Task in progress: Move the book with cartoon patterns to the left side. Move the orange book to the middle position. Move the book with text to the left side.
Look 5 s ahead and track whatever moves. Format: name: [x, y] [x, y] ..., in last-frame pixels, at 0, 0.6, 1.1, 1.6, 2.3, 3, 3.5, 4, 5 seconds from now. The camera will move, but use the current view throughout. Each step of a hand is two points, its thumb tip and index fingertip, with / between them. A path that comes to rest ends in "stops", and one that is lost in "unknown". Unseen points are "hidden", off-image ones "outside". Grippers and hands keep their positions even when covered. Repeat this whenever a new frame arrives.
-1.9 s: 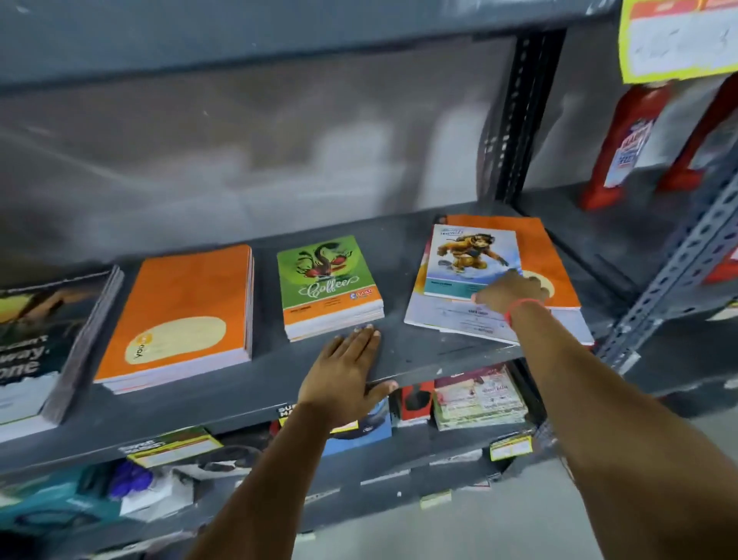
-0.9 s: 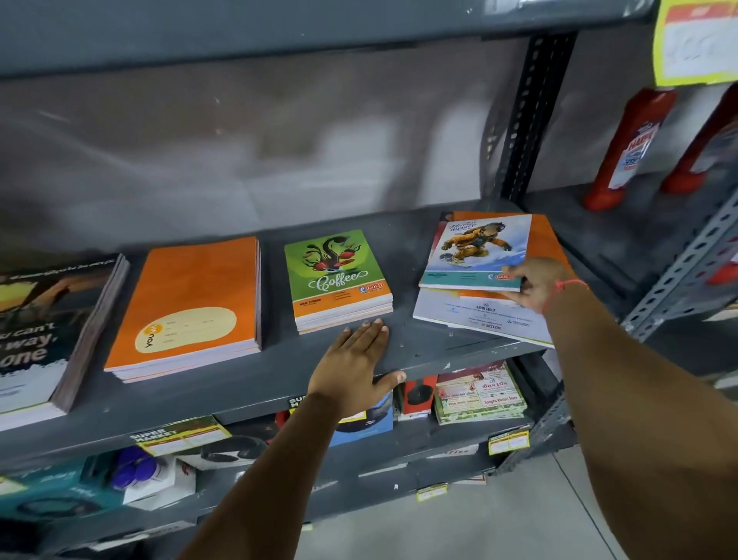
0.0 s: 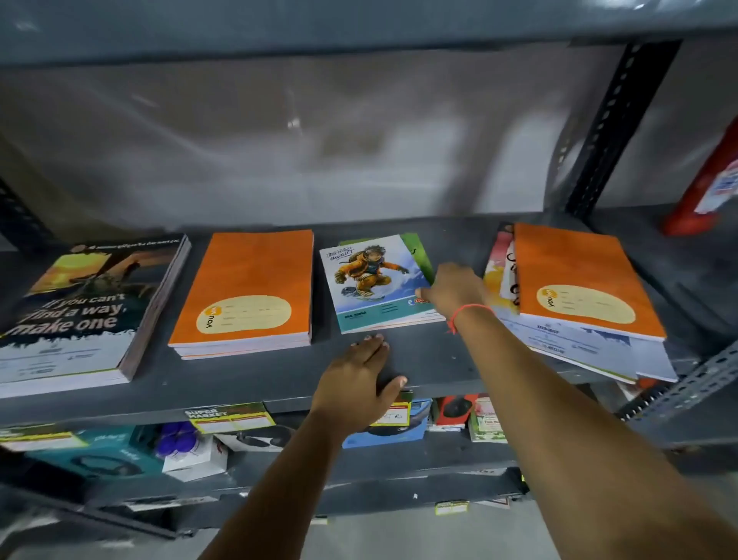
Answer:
orange notebook with oval label: [582, 278] [581, 273] [585, 274] [389, 233] [241, 287] [244, 293] stops
"Present is a gift, open it" notebook: [536, 327] [536, 327] [536, 327] [536, 327] [536, 327] [536, 327] [562, 294] [496, 263] [101, 307]
left hand: [401, 380]/[384, 355] [534, 301]/[538, 316] [532, 298]/[543, 292] [337, 279]/[330, 270] [176, 337]/[161, 343] [471, 322]/[474, 331] [474, 321]/[484, 327] [414, 294]/[422, 287] outside
right hand: [420, 285]/[438, 282] [617, 321]/[641, 331] [664, 314]/[652, 313] [444, 263]/[453, 253] [288, 326]/[302, 315] [536, 310]/[551, 307] [615, 342]/[625, 341] [564, 296]/[569, 286] [91, 339]/[85, 349]

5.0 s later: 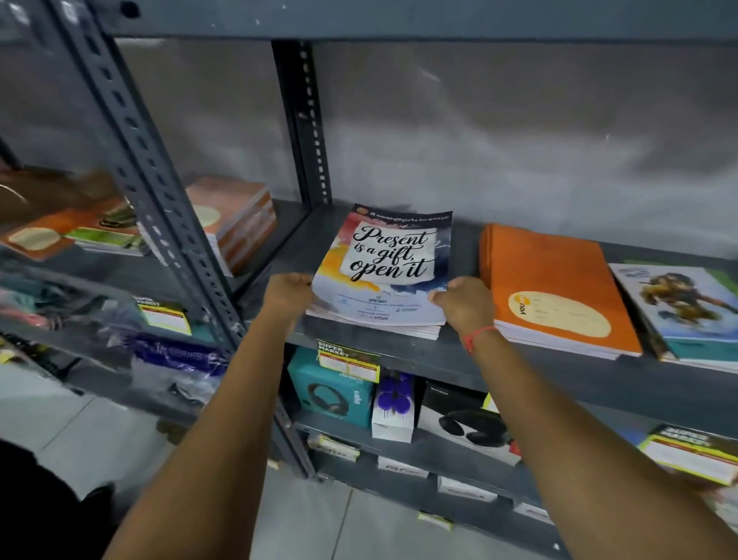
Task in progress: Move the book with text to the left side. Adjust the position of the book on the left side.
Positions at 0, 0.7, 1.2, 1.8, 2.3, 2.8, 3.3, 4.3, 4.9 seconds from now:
"Present is a gift, open it" notebook: outside outside outside outside outside [717, 252] [406, 255] [381, 268] [382, 265]
left hand: [309, 300]/[321, 293] [541, 261]/[553, 262] outside outside outside [512, 275]/[523, 266] [320, 295]/[316, 283] [315, 298]/[307, 281] [310, 310]/[305, 290]
right hand: [431, 291]/[445, 300] [672, 265]/[651, 281] outside outside unknown

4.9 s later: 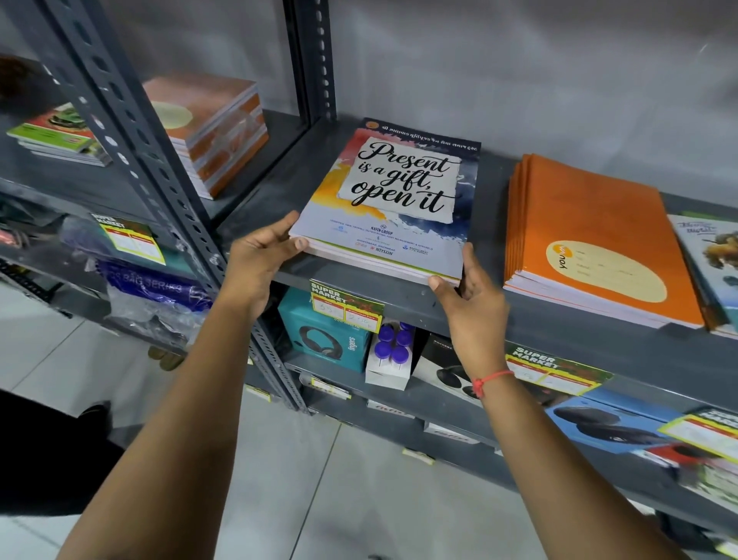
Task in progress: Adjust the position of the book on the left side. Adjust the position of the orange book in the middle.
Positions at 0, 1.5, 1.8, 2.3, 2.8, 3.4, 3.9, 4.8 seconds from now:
orange notebook with oval label: [602, 237] [602, 237] [602, 237] [602, 237] [606, 236] [609, 234] [608, 232] [613, 227]
left hand: [303, 246]/[298, 222] [308, 235]/[299, 215] [308, 235]/[299, 214] [437, 245]/[436, 212] [540, 258]/[516, 240] [546, 276]/[519, 245] [533, 275]/[517, 251] [545, 272]/[524, 250]
right hand: [430, 278]/[464, 241] [452, 270]/[466, 249] [453, 268]/[467, 248] [538, 276]/[545, 243] [727, 287]/[718, 278] [664, 307]/[686, 268] [670, 313]/[690, 280] [704, 322]/[705, 294]

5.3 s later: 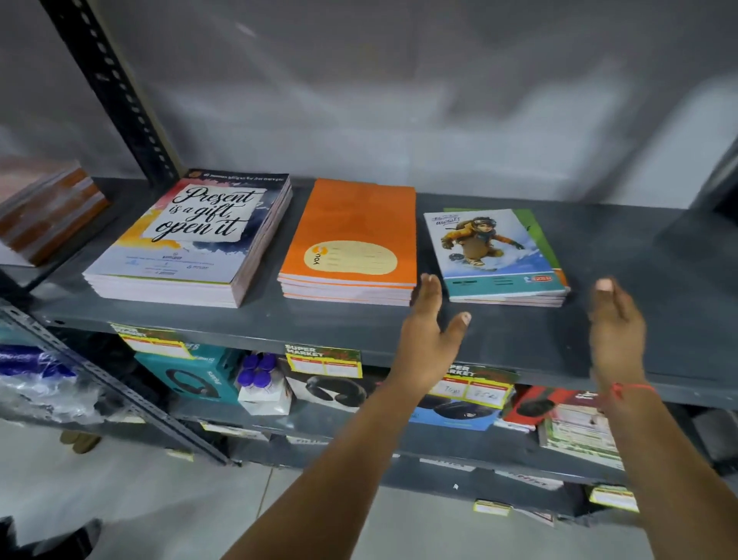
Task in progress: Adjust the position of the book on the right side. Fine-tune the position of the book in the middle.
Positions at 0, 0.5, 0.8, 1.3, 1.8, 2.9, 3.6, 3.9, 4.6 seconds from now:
left hand: [467, 310]/[434, 269] [469, 299]/[438, 263] [476, 295]/[445, 256] [469, 292]/[436, 256] [473, 295]/[455, 254] [458, 289]/[449, 263] [457, 284]/[447, 262] [458, 284]/[450, 261] [294, 283]/[281, 254]
right hand: [598, 279]/[592, 277] [578, 272]/[562, 269] [568, 266]/[560, 262] [556, 278]/[577, 262] [545, 281]/[556, 260] [555, 289]/[567, 265] [557, 291]/[569, 264] [558, 290]/[570, 266] [396, 288]/[419, 255]

